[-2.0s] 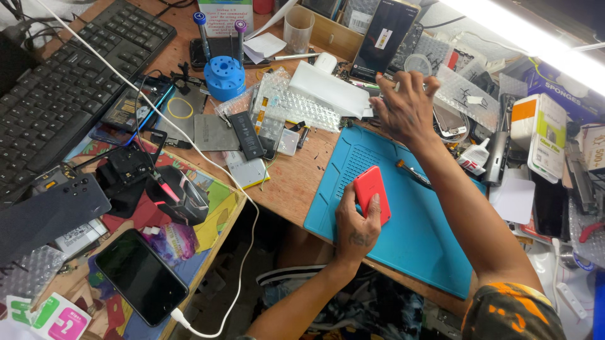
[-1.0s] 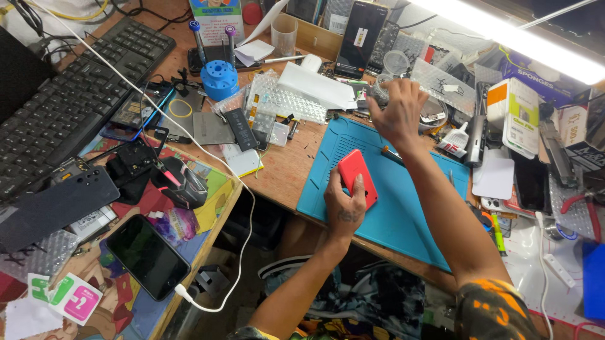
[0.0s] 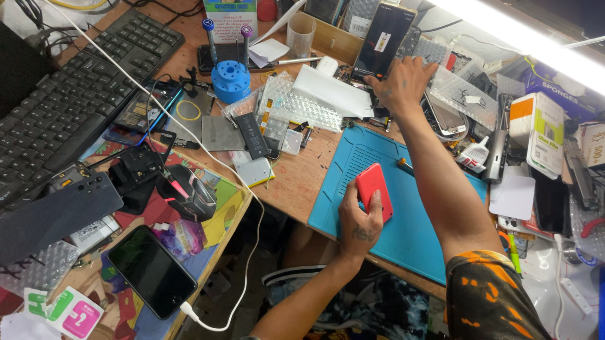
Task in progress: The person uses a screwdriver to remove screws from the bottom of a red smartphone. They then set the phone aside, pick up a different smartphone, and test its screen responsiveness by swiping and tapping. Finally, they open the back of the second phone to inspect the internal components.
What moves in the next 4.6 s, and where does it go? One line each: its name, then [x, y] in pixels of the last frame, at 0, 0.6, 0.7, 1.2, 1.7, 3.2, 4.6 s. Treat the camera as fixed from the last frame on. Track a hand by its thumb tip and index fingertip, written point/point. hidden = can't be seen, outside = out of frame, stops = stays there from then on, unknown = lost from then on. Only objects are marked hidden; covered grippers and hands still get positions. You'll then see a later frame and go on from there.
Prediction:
left hand: [379, 192]/[369, 181] [378, 191]/[368, 179] [377, 191]/[368, 181] [380, 191]/[369, 180] [380, 192]/[369, 180] [377, 191]/[369, 186] [387, 229]/[397, 219]
right hand: [367, 81]/[392, 80] [380, 86]/[398, 75] [380, 85]/[397, 80] [367, 83]/[393, 84] [363, 81]/[392, 81] [396, 134]/[409, 120] [421, 185]/[431, 172]

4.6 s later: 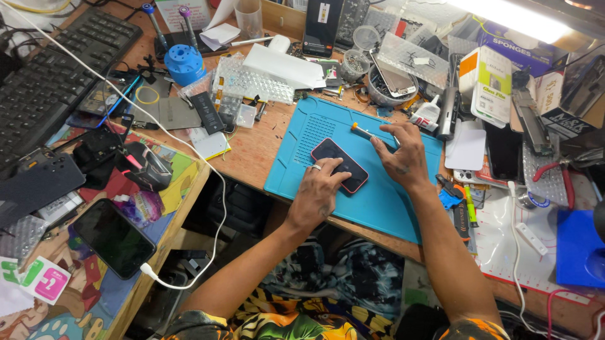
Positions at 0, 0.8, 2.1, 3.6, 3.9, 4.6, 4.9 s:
red smartphone: [339, 165] [338, 166] [338, 166] [333, 161] [333, 158] [42, 212] outside
red-capped silver screwdriver: hidden hidden [397, 142] [416, 155] stops
left hand: [340, 182]/[349, 172] [247, 264]/[249, 276] [324, 160]/[324, 152] [324, 159]/[321, 155] [328, 165]/[317, 147] [1, 229]/outside outside
right hand: [373, 141]/[382, 128] [374, 139]/[383, 126] [401, 164]/[411, 154] [322, 183]/[339, 137] [323, 180]/[341, 135] [328, 186]/[336, 156] [325, 187]/[331, 159]

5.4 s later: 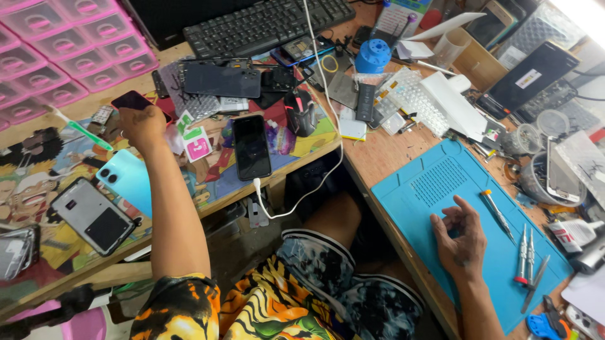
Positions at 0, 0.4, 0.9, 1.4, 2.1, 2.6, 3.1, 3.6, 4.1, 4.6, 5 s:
orange-capped screwdriver: [497, 214] [497, 214] [497, 214] [522, 227] [524, 220] [537, 219] [556, 237] [584, 249] stops
red-capped silver screwdriver: [523, 256] [523, 256] [537, 254] [551, 253] [576, 256] [581, 261] [586, 266] [592, 272] stops
red-capped silver screwdriver: [531, 259] [531, 259] [537, 257] [544, 256] [572, 260] [581, 265] [591, 271] [603, 278] stops
right hand: [434, 218]/[457, 199] [447, 220]/[470, 199] [539, 233]/[551, 225] [541, 265]/[564, 266] [567, 266]/[580, 265] [577, 251]/[585, 256] [565, 243]/[567, 244] outside outside outside outside

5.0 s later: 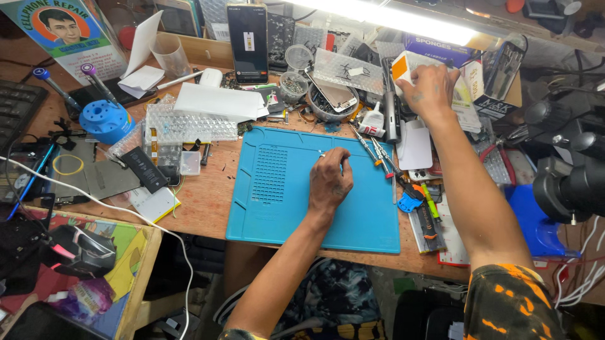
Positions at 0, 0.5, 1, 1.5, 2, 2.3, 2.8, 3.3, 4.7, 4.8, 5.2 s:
black smartphone with spotted screen: hidden [396, 78] [396, 78] [393, 73] [396, 77] [392, 70] [383, 76] [358, 175] [316, 200] stops
white box with orange label: [414, 74] [427, 86] [435, 92] [441, 104] stops
left hand: [346, 161]/[347, 157] [345, 161]/[346, 157] [346, 162]/[347, 159] [344, 162]/[344, 158] [343, 162]/[346, 157] [345, 162]/[346, 158] [341, 160]/[342, 157] [320, 174]/[320, 163] [295, 203]/[301, 190] stops
right hand: [397, 84]/[414, 81] [426, 110]/[432, 100] [459, 126]/[458, 123] [402, 79]/[403, 64] [391, 89]/[411, 86] [389, 75]/[410, 67] [386, 74]/[377, 69] [381, 160]/[339, 157] [341, 200]/[325, 194] [340, 206]/[327, 195] [338, 206]/[330, 196]

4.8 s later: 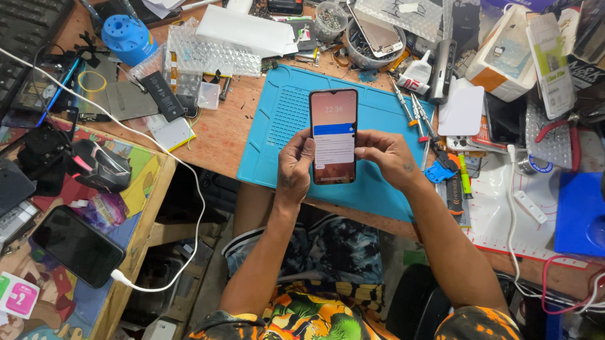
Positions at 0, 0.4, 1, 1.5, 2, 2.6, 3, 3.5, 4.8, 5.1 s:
left hand: [313, 139]/[322, 128] [312, 141]/[323, 131] [312, 144]/[322, 132] [311, 143]/[322, 131] [312, 139]/[322, 130] [311, 141]/[322, 130] [312, 142]/[322, 132] [319, 145]/[325, 133] [336, 157]/[330, 139] [336, 157]/[330, 139]

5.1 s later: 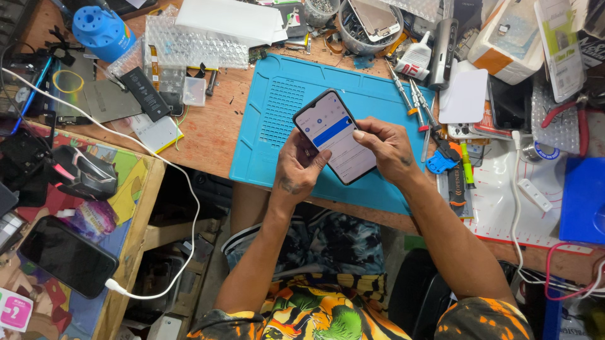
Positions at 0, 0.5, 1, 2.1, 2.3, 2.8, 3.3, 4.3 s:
black smartphone with spotted screen: [337, 137] [335, 140] [339, 148] [336, 143] [336, 143] [337, 144] [338, 145] [344, 157]
left hand: [331, 151]/[323, 132] [326, 149]/[320, 136] [326, 151]/[323, 143] [328, 151]/[324, 142] [331, 153]/[326, 144] [330, 151]/[325, 144] [327, 150]/[325, 143] [327, 151]/[333, 145]
right hand: [356, 133]/[347, 128] [359, 134]/[346, 127] [357, 125]/[356, 141] [359, 133]/[359, 127] [356, 134]/[359, 133] [362, 132]/[366, 132] [381, 124]/[382, 132] [375, 118]/[368, 107]

